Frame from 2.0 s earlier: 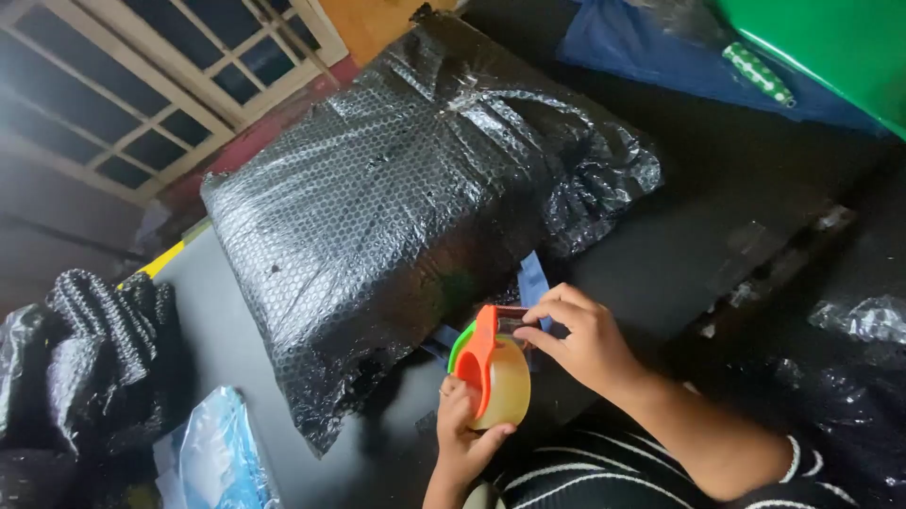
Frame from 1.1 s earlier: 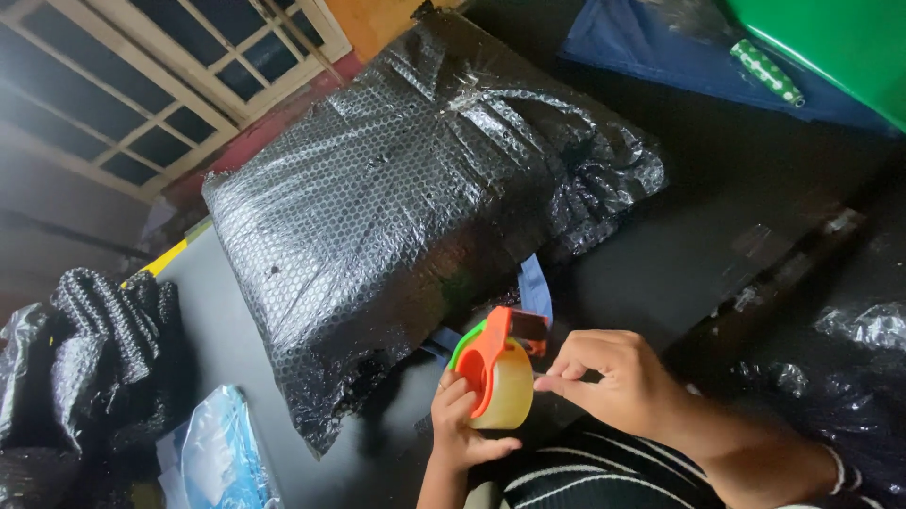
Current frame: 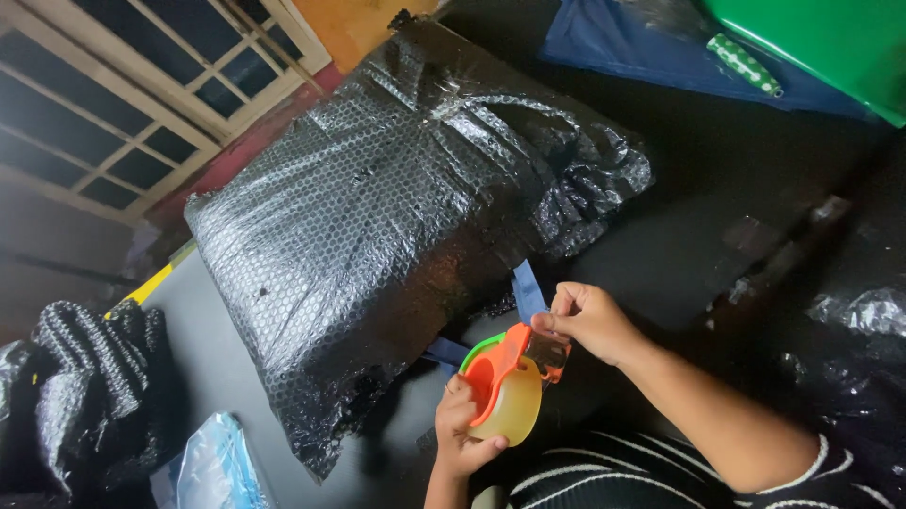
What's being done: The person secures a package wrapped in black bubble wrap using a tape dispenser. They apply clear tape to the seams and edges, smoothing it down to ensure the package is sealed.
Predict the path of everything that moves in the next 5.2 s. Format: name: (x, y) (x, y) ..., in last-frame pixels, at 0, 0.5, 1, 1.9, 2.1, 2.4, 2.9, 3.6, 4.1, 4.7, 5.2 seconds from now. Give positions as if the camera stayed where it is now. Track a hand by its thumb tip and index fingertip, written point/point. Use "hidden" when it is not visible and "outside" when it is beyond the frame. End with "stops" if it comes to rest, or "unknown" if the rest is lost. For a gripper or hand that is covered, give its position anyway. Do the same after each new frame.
short clear tape strip: hidden (562, 336) (702, 312) (701, 318) (711, 316) stops
left hand: (505, 434)/(498, 417) (494, 444)/(477, 430) (496, 451)/(488, 433) (500, 448)/(487, 435) (502, 444)/(485, 434) (520, 454)/(501, 430) (540, 448)/(510, 428) (539, 468)/(492, 431) (522, 449)/(490, 421) (512, 446)/(494, 423) (490, 438)/(490, 421)
right hand: (531, 319)/(567, 319) (558, 320)/(583, 329) (704, 312)/(728, 335) (669, 313)/(700, 349) (653, 371)/(682, 383) (570, 373)/(578, 331) (539, 354)/(552, 353) (542, 381)/(581, 383) (593, 349)/(645, 346) (528, 313)/(550, 308) (560, 319)/(570, 312)

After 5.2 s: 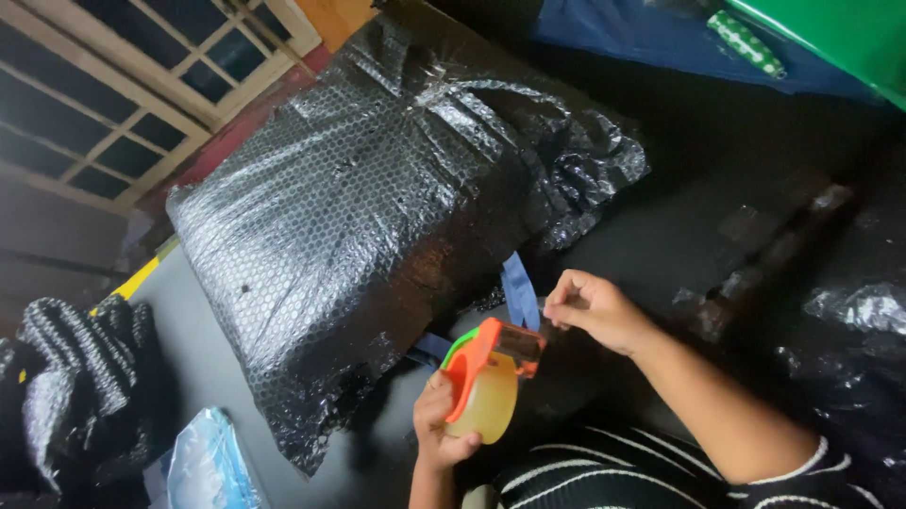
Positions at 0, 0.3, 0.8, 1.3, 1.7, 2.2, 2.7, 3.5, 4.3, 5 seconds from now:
short clear tape strip: (552, 317) (639, 305) (654, 339) stops
left hand: (470, 436)/(472, 418) (472, 433)/(471, 419) (483, 429)/(472, 416) (484, 432)/(481, 406) (505, 431)/(485, 414) (520, 448)/(480, 425) (501, 429)/(479, 407) (488, 442)/(465, 428) (490, 432)/(490, 401) (513, 439)/(490, 437)
right hand: (545, 313)/(555, 306) (648, 305)/(646, 302) (645, 338)/(655, 336) (592, 351)/(609, 335) (534, 342)/(551, 318) (508, 338)/(516, 340) (509, 376)/(520, 373) (567, 311)/(592, 304) (557, 318)/(578, 310) (539, 304)/(561, 301)

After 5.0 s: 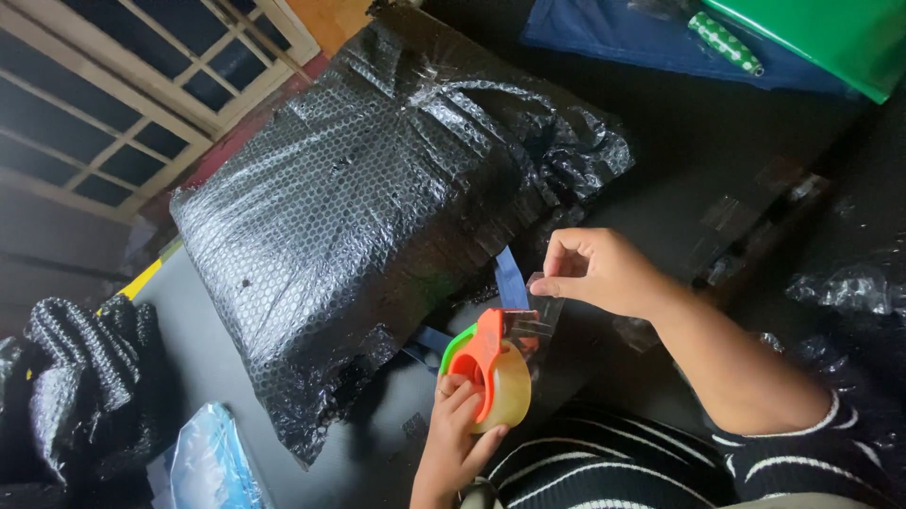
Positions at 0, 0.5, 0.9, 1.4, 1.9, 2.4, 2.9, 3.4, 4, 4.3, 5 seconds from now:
orange and green tape dispenser: (490, 370) (488, 372) (486, 370) (476, 373) (460, 370) (464, 369) (461, 370) (254, 474) (253, 494) stops
blue fabric bag handles: (511, 281) (511, 281) (511, 281) (511, 281) (511, 281) (511, 281) (511, 281) (511, 281) (472, 379) (446, 358) (368, 291)
longer clear tape strip: (541, 304) (526, 303) (517, 306) (519, 306) (565, 271) (612, 367) stops
left hand: (508, 421)/(486, 421) (499, 420)/(489, 410) (485, 421)/(482, 413) (464, 425)/(476, 400) (450, 421)/(466, 412) (457, 422)/(471, 412) (451, 422)/(468, 408) outside (368, 380)/(336, 370) (398, 303)/(404, 291) (332, 302)/(337, 298)
right hand: (532, 289)/(553, 285) (513, 284)/(526, 280) (501, 292)/(519, 285) (511, 289)/(528, 289) (589, 269)/(583, 262) (617, 348)/(579, 327) (613, 343)/(584, 315) (562, 335)/(529, 303) (536, 332)/(504, 336) (515, 328)/(511, 335) (387, 162)/(394, 168)

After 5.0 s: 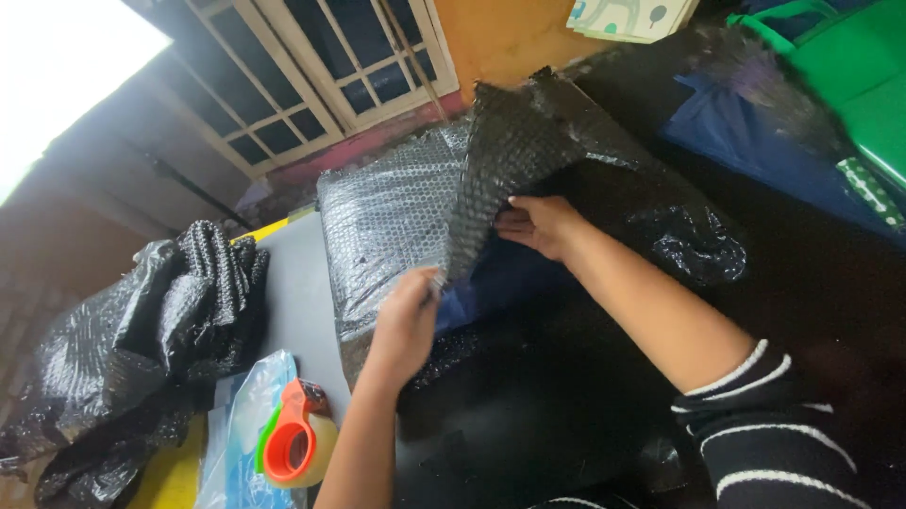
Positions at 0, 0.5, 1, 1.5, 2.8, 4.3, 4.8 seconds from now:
left hand: (434, 296)/(440, 295) (479, 341)/(500, 325) (496, 339)/(510, 328) (493, 339)/(504, 327) (490, 350)/(490, 349) (503, 356)/(504, 355) (505, 345)/(506, 342)
right hand: (510, 198)/(510, 205) (604, 171)/(595, 167) (596, 259)/(605, 227) (634, 270)/(621, 273) (529, 351)/(523, 317) (569, 287)/(618, 250) (579, 280)/(616, 256)

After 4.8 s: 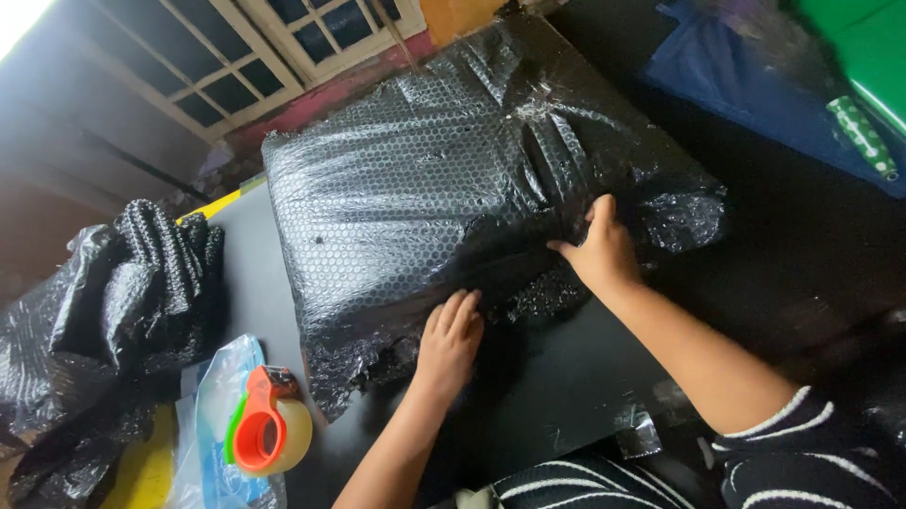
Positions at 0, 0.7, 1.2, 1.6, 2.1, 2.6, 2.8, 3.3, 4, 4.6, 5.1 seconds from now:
black bubble-wrapped package: (467, 201) (465, 197) (468, 198) (468, 198) (466, 196) (460, 205) (453, 205) (449, 208) (452, 206) (456, 202) (461, 199)
short clear tape strip: hidden hidden hidden hidden hidden hidden hidden outside (517, 294) (487, 245) (482, 249)
left hand: (478, 321)/(479, 317) (463, 298)/(463, 297) (461, 294)/(458, 296) (494, 316)/(497, 306) (484, 281)/(507, 260) (481, 271)/(494, 253) (480, 264)/(494, 250) (482, 265)/(492, 251) (479, 268)/(486, 255) (476, 265)/(483, 255) (476, 266)/(481, 261)
right hand: (554, 246)/(594, 219) (520, 290)/(520, 269) (512, 243)/(525, 259) (511, 237)/(513, 202) (494, 246)/(502, 181) (584, 175)/(603, 153) (866, 239)/outside (904, 307)/(898, 305) (523, 290)/(522, 287) (494, 232)/(485, 235) (497, 262)/(492, 258)

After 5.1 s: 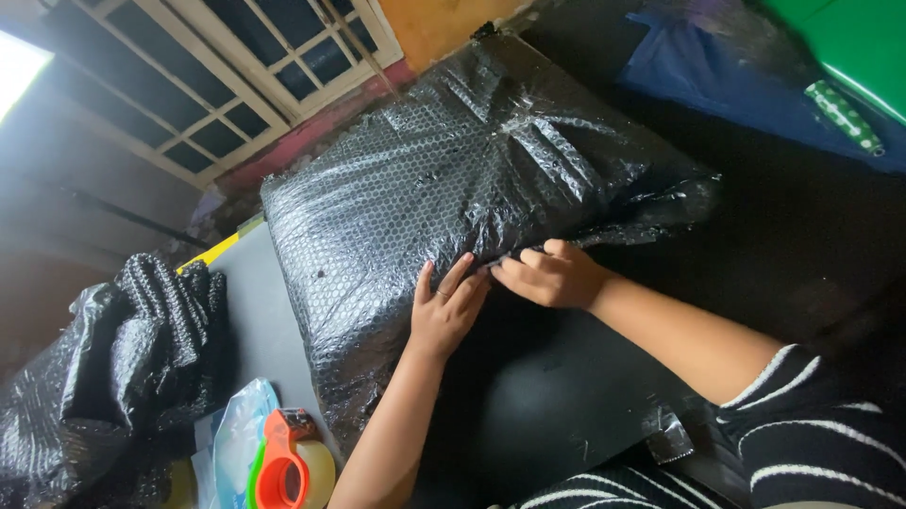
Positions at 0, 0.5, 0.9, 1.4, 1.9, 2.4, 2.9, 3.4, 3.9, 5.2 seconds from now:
black bubble-wrapped package: (462, 219) (464, 217) (468, 210) (465, 208) (487, 220) (488, 210) stops
left hand: (484, 284)/(488, 278) (486, 293)/(486, 286) (421, 364)/(383, 307) (391, 368)/(342, 328) (396, 430)/(390, 407) (438, 451)/(426, 446) (447, 433)/(437, 428) (459, 414)/(455, 381) (509, 433)/(462, 377) (425, 359)/(425, 353)
right hand: (504, 277)/(499, 274) (494, 261)/(482, 260) (497, 269)/(484, 258) (547, 287)/(535, 267) (580, 359)/(549, 331) (519, 379)/(481, 368) (493, 418)/(446, 382) (541, 409)/(497, 392) (504, 394)/(523, 403) (421, 337)/(417, 326)

